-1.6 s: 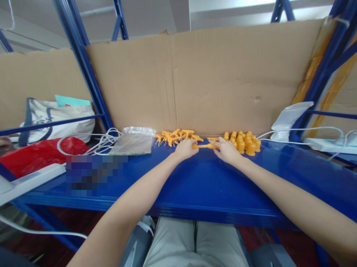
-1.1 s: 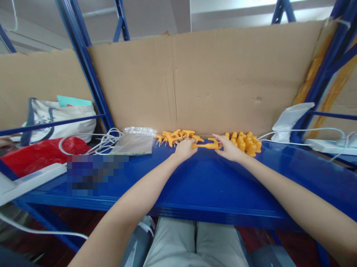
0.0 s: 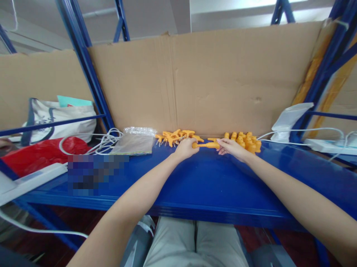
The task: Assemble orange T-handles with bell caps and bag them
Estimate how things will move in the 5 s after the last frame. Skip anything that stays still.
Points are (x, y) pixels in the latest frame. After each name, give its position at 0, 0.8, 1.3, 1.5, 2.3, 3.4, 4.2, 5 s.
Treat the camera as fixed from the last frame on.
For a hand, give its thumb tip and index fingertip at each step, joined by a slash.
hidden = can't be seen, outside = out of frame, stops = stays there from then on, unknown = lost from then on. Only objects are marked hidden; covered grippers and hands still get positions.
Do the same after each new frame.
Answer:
orange T-handle corkscrew: (197, 145) (196, 144) (198, 145) (198, 145) (197, 144) (211, 132) (214, 137) (215, 138)
orange bell cap: (214, 145) (212, 142) (214, 145) (214, 145) (213, 145) (224, 136) hidden (219, 145)
orange T-handle corkscrew: hidden hidden hidden hidden hidden (197, 143) (196, 151) (196, 152)
left hand: (197, 148)/(198, 145) (196, 147)/(197, 144) (197, 147)/(198, 143) (196, 147)/(198, 143) (197, 147)/(198, 143) (197, 150)/(195, 154) (191, 152)/(199, 148) (189, 152)/(194, 151)
right hand: (215, 141)/(213, 144) (214, 143)/(212, 140) (215, 137)/(216, 149) (215, 141)/(212, 143) (214, 142)/(214, 146) (219, 138)/(219, 132) (213, 144)/(212, 140) (229, 144)/(231, 145)

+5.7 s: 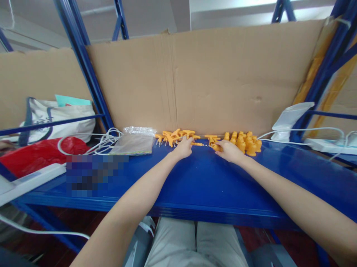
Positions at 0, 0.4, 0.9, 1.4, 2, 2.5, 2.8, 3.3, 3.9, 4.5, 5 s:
orange T-handle corkscrew: (195, 144) (194, 144) (196, 145) (196, 144) (196, 143) (196, 143) (197, 143) (196, 142) (201, 144) (202, 144) (197, 141)
left hand: (190, 146)/(194, 143) (188, 146)/(192, 142) (193, 147)/(198, 144) (196, 146)/(198, 141) (196, 145)/(197, 140) (196, 145)/(198, 141) (196, 145)/(198, 141) (200, 145)/(197, 140) (205, 146)/(202, 142) (206, 146)/(204, 142) (203, 144)/(198, 142)
right hand: (216, 150)/(213, 146) (218, 149)/(215, 146) (215, 147)/(211, 144) (215, 148)/(213, 141) (215, 143)/(215, 139) (214, 140)/(216, 147) (214, 144)/(215, 145) (214, 140)/(217, 143) (218, 136)/(218, 147) (219, 135)/(221, 146) (216, 143)/(217, 144)

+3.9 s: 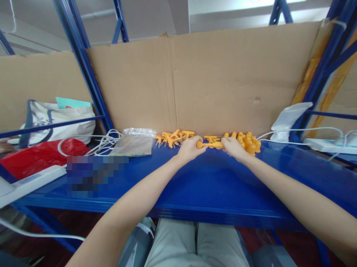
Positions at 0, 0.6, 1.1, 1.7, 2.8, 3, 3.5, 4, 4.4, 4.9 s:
orange T-handle corkscrew: (201, 145) (202, 144) (196, 141) (197, 142) (209, 134) (211, 135) (217, 138) stops
orange T-handle corkscrew: hidden hidden hidden hidden hidden hidden (192, 142) (195, 147) (198, 152) (197, 152)
left hand: (205, 146)/(202, 142) (206, 146)/(203, 143) (202, 145)/(197, 143) (202, 145)/(197, 143) (189, 150)/(189, 146) (189, 150)/(189, 148) (188, 142)/(188, 145) (206, 154)/(203, 159) (193, 152)/(202, 148) (192, 155)/(201, 147)
right hand: (218, 136)/(217, 147) (219, 136)/(220, 147) (215, 143)/(216, 144) (215, 142)/(216, 145) (211, 139)/(208, 137) (207, 140)/(205, 138) (206, 145)/(204, 142) (215, 137)/(213, 135) (233, 140)/(233, 141) (236, 143)/(237, 142)

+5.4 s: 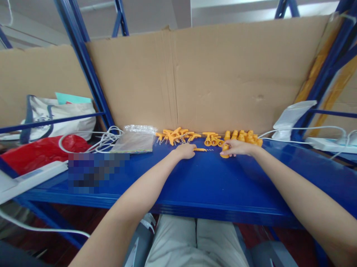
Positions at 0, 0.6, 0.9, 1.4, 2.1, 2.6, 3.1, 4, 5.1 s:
orange T-handle corkscrew: (197, 149) (197, 149) (197, 148) (196, 146) (198, 145) (196, 142) stops
orange bell cap: (225, 151) (221, 147) (219, 145) (220, 144) (218, 145) (214, 142) stops
left hand: (192, 152)/(196, 149) (193, 152)/(195, 148) (195, 149)/(196, 145) (194, 148)/(195, 143) (197, 147)/(198, 143) (195, 144)/(197, 140) stops
right hand: (217, 154)/(222, 153) (221, 150)/(217, 149) (219, 148)/(215, 144) (221, 147)/(216, 144) (217, 148)/(212, 144) (215, 146)/(213, 139) (217, 133)/(217, 148) (217, 140)/(215, 146) (217, 140)/(216, 145)

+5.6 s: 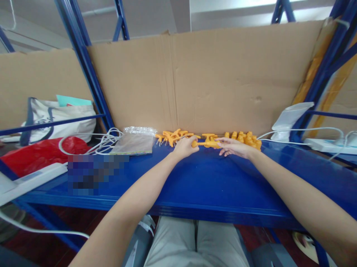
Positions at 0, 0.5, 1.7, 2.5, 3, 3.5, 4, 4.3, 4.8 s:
orange T-handle corkscrew: (196, 144) (197, 144) (197, 143) (199, 144) (198, 144) (196, 142) (195, 140) (202, 133) (203, 135)
orange bell cap: (213, 143) (214, 145) (213, 142) (215, 143) (215, 143) (213, 141) (212, 139) (222, 133) (223, 138)
left hand: (195, 147)/(196, 141) (196, 148)/(197, 143) (196, 147)/(198, 142) (198, 148)/(199, 142) (197, 147)/(199, 142) (195, 145)/(196, 139) (194, 143)/(196, 137) (190, 141)/(191, 129) (187, 147)/(191, 143)
right hand: (215, 143)/(213, 143) (214, 136)/(216, 150) (213, 138)/(216, 141) (217, 137)/(220, 145) (212, 137)/(219, 145) (212, 139)/(212, 141) (211, 140)/(213, 139) (213, 135)/(216, 131) (205, 139)/(201, 139)

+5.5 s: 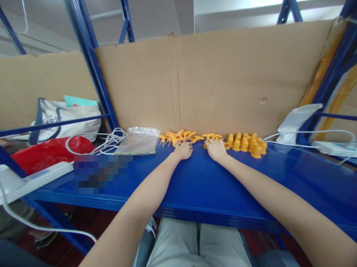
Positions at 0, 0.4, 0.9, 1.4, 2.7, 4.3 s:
orange T-handle corkscrew: hidden hidden (194, 144) (193, 144) (192, 144) (194, 152)
left hand: (192, 149)/(193, 148) (189, 148)/(189, 147) (188, 147)/(188, 145) (188, 140)/(187, 144) (202, 152)/(199, 154) (193, 152)/(193, 146)
right hand: (208, 144)/(205, 142) (210, 144)/(206, 142) (209, 144)/(206, 144) (210, 144)/(205, 142) (216, 145)/(211, 140) unknown

